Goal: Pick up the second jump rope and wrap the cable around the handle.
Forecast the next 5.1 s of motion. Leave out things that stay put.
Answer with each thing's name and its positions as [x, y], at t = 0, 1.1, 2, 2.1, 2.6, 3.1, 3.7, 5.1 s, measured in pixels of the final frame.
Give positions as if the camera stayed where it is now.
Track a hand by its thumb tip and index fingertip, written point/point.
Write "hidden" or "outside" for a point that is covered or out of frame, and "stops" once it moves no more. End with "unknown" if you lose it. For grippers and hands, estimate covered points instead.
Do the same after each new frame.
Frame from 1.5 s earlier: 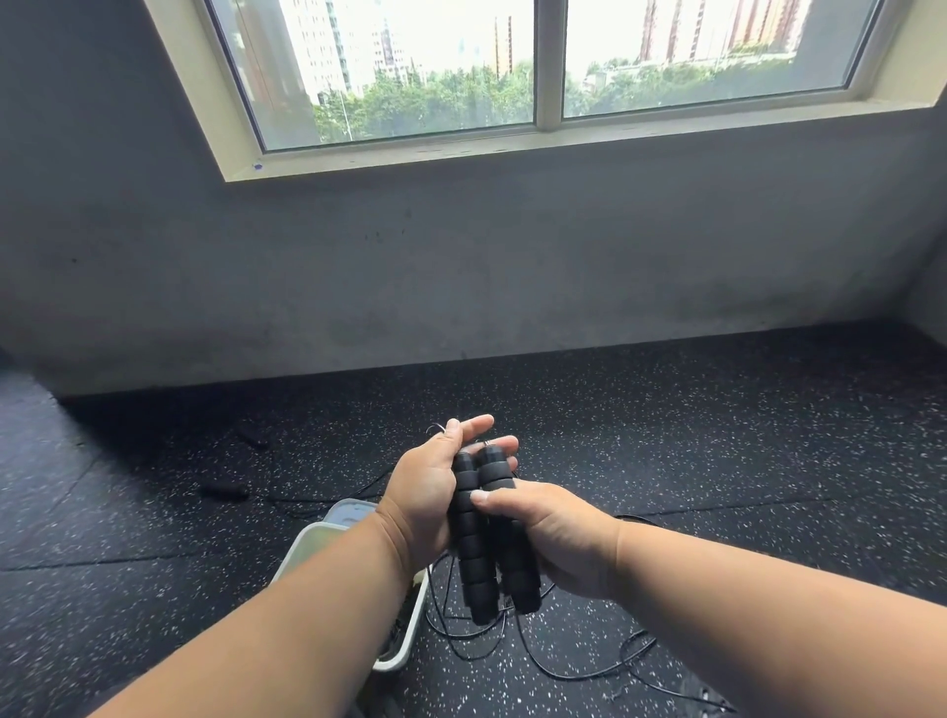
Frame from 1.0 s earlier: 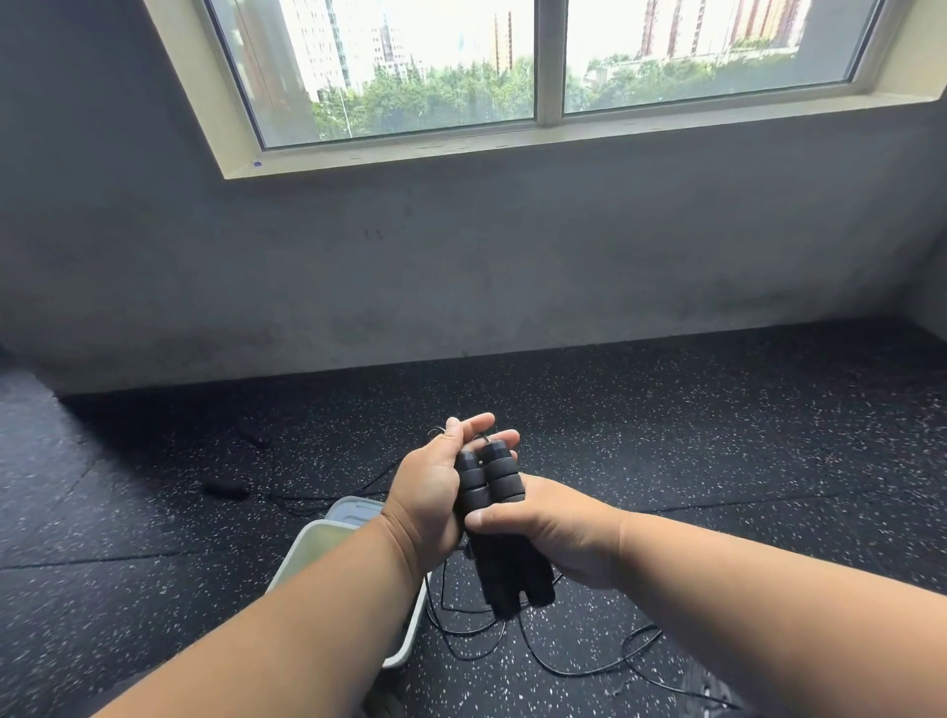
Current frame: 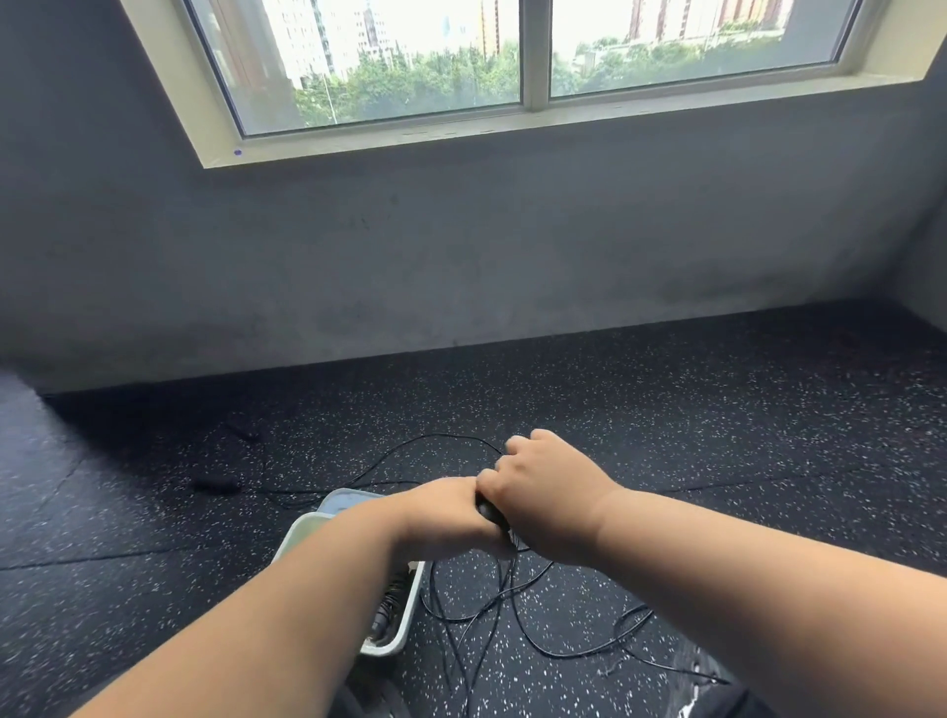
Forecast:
black jump rope with ribbed foam handles: [496, 512] [412, 401] [432, 451] [413, 437] [522, 494] [415, 445] [513, 518] [425, 377]
left hand: [510, 553]/[498, 534] [417, 426]/[398, 417] [437, 495]/[434, 463] [425, 479]/[416, 455] [498, 508]/[495, 477] [399, 470]/[405, 422] [498, 543]/[514, 503] [466, 444]/[443, 394]
right hand: [496, 505]/[493, 499] [453, 504]/[477, 515] [507, 438]/[515, 441] [511, 441]/[518, 441] [518, 436]/[526, 437] [461, 503]/[483, 512] [504, 461]/[534, 473] [476, 391]/[472, 431]

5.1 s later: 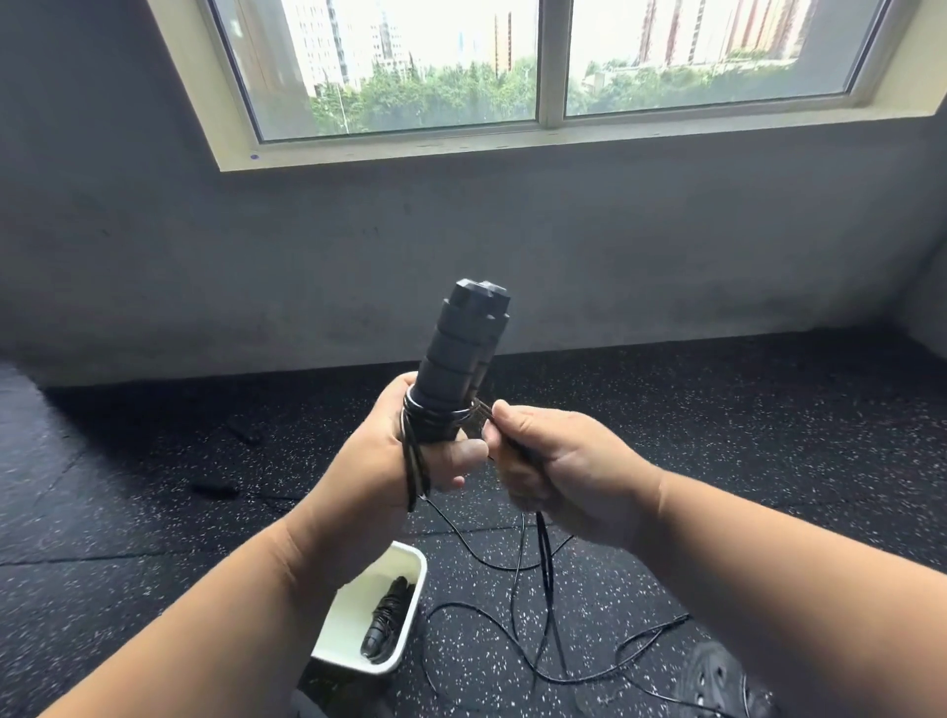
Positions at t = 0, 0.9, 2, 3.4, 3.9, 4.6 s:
black jump rope with ribbed foam handles: [447, 392] [503, 539] [506, 534] [454, 462] [505, 556] [438, 460]
left hand: [490, 464]/[465, 411] [478, 536]/[491, 508] [485, 547]/[525, 498] [476, 511]/[478, 446] [485, 578]/[546, 517] [469, 501]/[440, 422]
right hand: [497, 409]/[493, 450] [493, 498]/[518, 488] [501, 528]/[530, 517] [517, 509]/[534, 522] [527, 542]/[546, 527] [498, 520]/[479, 506]

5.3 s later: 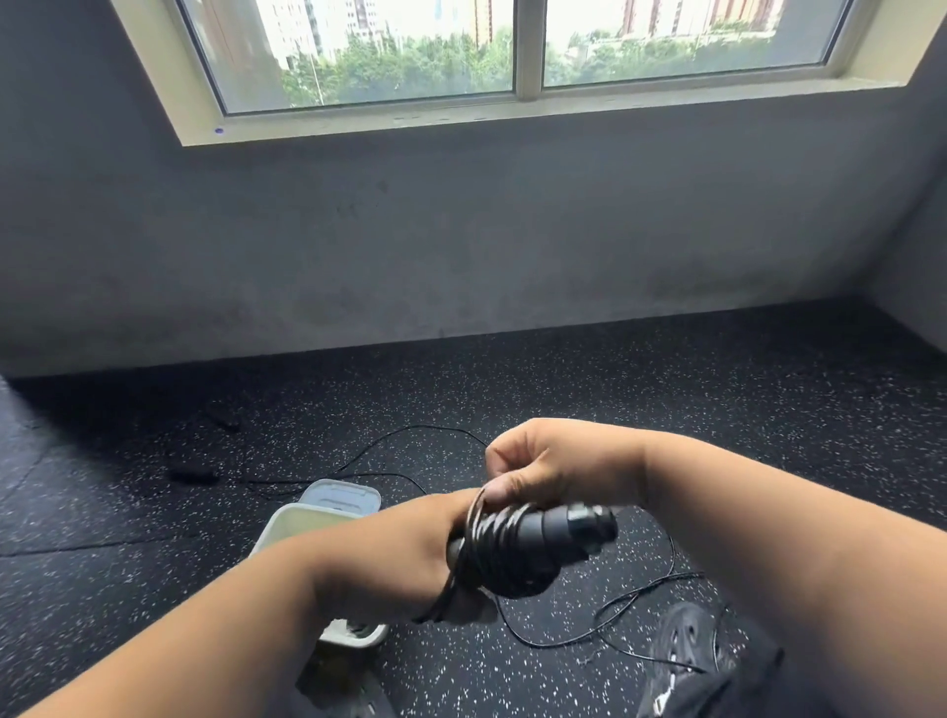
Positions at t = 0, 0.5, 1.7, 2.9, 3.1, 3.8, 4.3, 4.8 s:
black jump rope with ribbed foam handles: [503, 545] [424, 448] [472, 466] [413, 429] [417, 424] [420, 418] [415, 429] [412, 427]
left hand: [487, 606]/[519, 533] [451, 502]/[428, 443] [479, 507]/[484, 459] [462, 472]/[415, 420] [453, 473]/[416, 409] [462, 470]/[427, 409] [465, 480]/[407, 408] [472, 482]/[415, 414]
right hand: [479, 496]/[514, 497] [481, 497]/[484, 510] [441, 528]/[494, 523] [457, 496]/[466, 498] [457, 496]/[459, 496] [456, 485]/[463, 479] [453, 484]/[482, 475] [452, 486]/[476, 474]

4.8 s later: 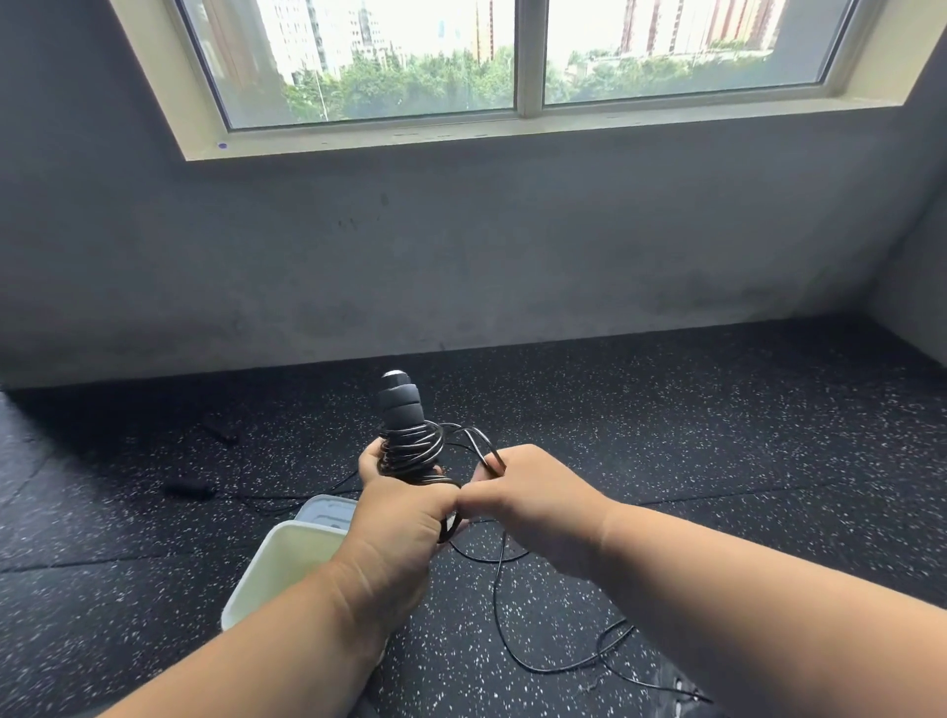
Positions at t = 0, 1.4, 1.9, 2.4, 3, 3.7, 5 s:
black jump rope with ribbed foam handles: [411, 450] [410, 426] [419, 425] [411, 419] [404, 417] [416, 429] [394, 432]
left hand: [472, 507]/[414, 435] [455, 488]/[429, 418] [482, 453]/[426, 396] [491, 441]/[434, 405] [458, 456]/[423, 397] [463, 480]/[433, 417] [438, 461]/[400, 411]
right hand: [452, 512]/[477, 499] [455, 497]/[473, 487] [462, 487]/[489, 481] [472, 473]/[475, 459] [465, 473]/[469, 460] [489, 416]/[471, 428] [443, 487]/[443, 483]

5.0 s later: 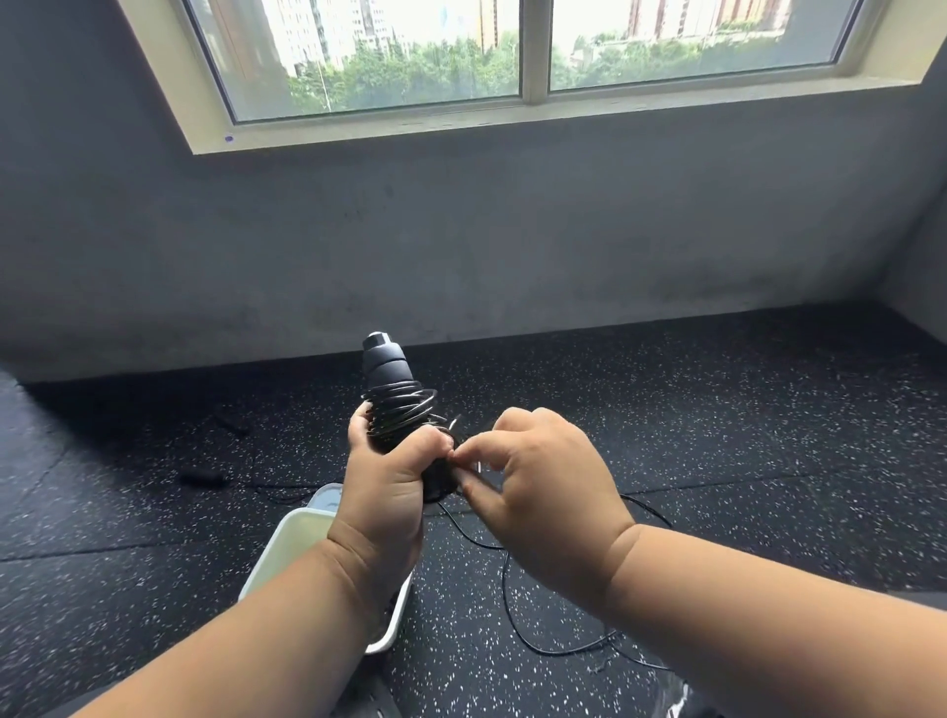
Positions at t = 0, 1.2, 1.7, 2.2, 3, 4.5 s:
black jump rope with ribbed foam handles: [404, 416] [413, 407] [409, 400] [417, 401] [440, 413] [517, 499]
left hand: [448, 444]/[409, 397] [465, 433]/[427, 406] [467, 430]/[413, 388] [472, 430]/[432, 386] [475, 457]/[459, 396] [507, 543]/[531, 435]
right hand: [452, 469]/[453, 465] [462, 456]/[446, 444] [465, 437]/[453, 442] [458, 447]/[463, 449] [568, 348]/[607, 339] [506, 425]/[524, 436]

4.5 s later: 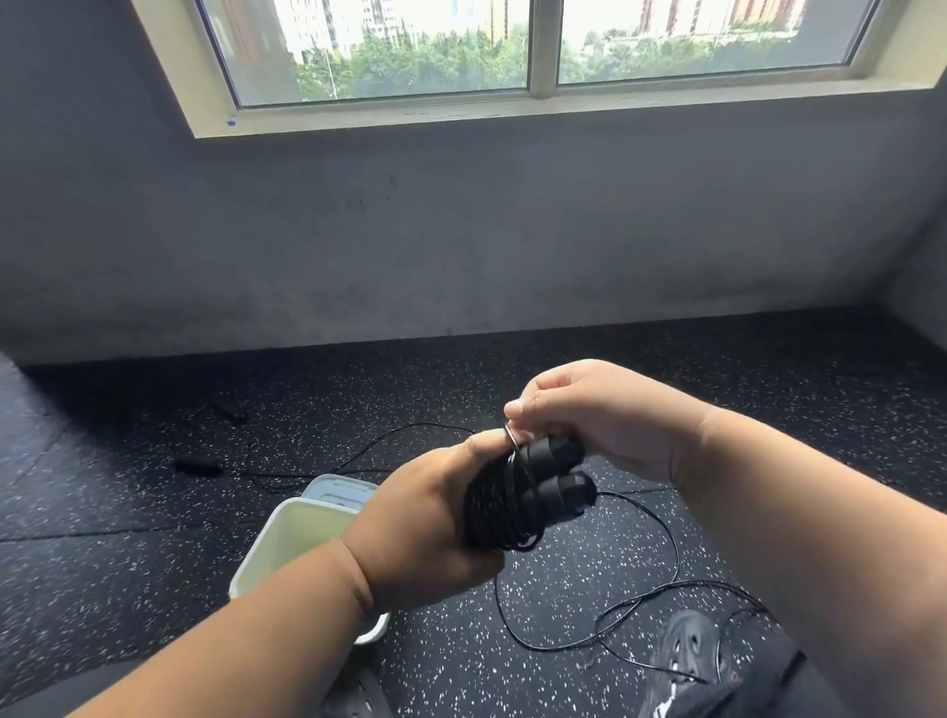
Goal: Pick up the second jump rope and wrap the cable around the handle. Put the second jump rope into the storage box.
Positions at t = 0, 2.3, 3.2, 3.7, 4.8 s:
black jump rope with ribbed foam handles: [511, 496] [344, 561] [369, 575] [363, 548] [363, 547]
black jump rope with thin cable: [497, 582] [497, 582] [497, 582] [497, 582] [508, 554]
left hand: [499, 540]/[527, 431] [362, 554]/[338, 536] [385, 547]/[377, 563] [395, 547]/[390, 555] [399, 553]/[395, 561]
right hand: [502, 420]/[519, 432] [501, 502]/[497, 505] [516, 562]/[518, 569] [576, 654]/[562, 644] [617, 622]/[609, 595]

